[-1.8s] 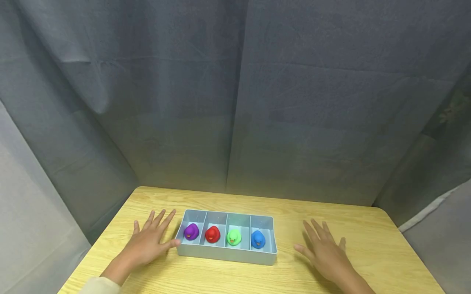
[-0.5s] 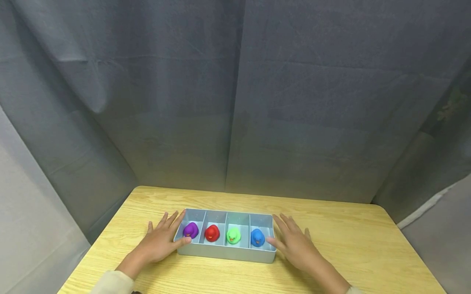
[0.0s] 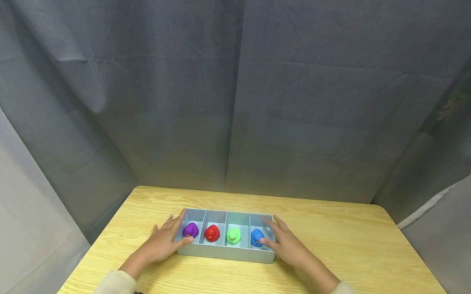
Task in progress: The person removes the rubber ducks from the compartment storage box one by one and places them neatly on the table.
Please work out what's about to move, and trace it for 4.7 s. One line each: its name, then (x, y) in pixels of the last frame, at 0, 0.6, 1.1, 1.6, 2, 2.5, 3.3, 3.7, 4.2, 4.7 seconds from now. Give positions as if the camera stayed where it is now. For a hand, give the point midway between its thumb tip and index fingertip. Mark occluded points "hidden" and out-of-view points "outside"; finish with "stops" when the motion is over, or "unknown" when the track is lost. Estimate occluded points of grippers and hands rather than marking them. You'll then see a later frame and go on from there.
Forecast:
blue rubber duck: (257, 238) (257, 238) (256, 237) (257, 235) (258, 233) (258, 232) (263, 226) (265, 224) (270, 222) (277, 224)
right hand: (267, 226) (263, 231) (263, 233) (265, 230) (265, 228) (266, 227) (270, 221) (273, 218) (279, 217) (285, 218)

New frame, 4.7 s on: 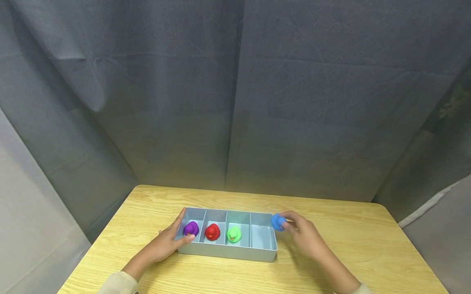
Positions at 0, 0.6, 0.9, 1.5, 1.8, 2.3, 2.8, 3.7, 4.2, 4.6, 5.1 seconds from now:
blue rubber duck: (278, 223) (285, 229) (286, 232) (287, 238) stops
right hand: (286, 217) (293, 223) (294, 227) (293, 232) (294, 233) (294, 230) (291, 222) (270, 215) (255, 219) (247, 221) (242, 225)

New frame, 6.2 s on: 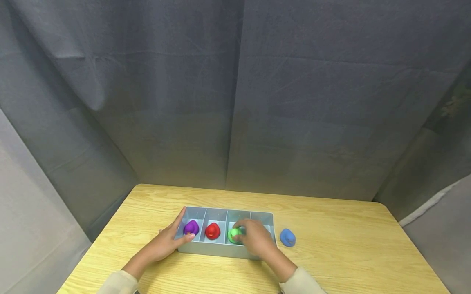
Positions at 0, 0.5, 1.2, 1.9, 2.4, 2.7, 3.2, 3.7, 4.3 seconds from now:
green rubber duck: (234, 235) (235, 235) (234, 233) (236, 228) (240, 225) (242, 224) (246, 225) (252, 224) (267, 223)
right hand: (240, 231) (241, 231) (242, 229) (244, 223) (248, 221) (249, 220) (253, 221) (260, 221) (273, 219)

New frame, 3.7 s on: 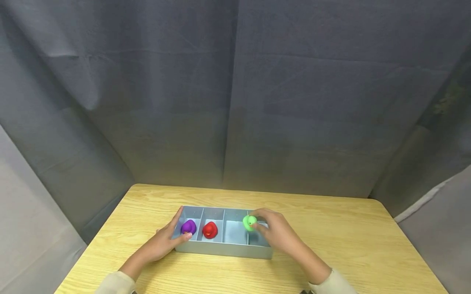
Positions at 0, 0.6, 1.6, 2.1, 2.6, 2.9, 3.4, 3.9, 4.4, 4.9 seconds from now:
green rubber duck: (249, 223) (264, 222) (290, 225) (297, 228) (299, 233) stops
right hand: (257, 219) (271, 217) (297, 220) (304, 222) (306, 228) (306, 230) (307, 231) (305, 225) (297, 219) (283, 214)

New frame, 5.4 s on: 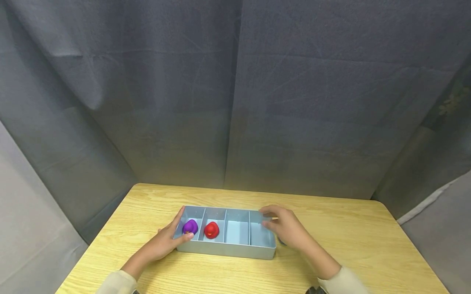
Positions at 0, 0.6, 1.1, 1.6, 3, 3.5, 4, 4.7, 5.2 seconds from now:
red rubber duck: (211, 230) (211, 230) (211, 230) (211, 230) (211, 231) (211, 230) (212, 226) (214, 222) (216, 219)
right hand: (267, 215) (244, 218) (228, 222) (219, 222) (218, 225) (219, 224) (220, 220) (222, 217) (225, 214)

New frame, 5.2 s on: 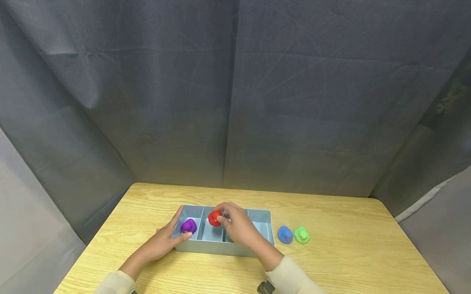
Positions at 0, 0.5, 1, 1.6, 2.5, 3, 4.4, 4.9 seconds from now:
red rubber duck: (215, 218) (222, 216) (233, 215) (247, 216) (269, 218) (282, 218) (318, 229) (318, 236)
right hand: (223, 213) (230, 211) (240, 210) (251, 212) (272, 214) (286, 213) (320, 224) (322, 231)

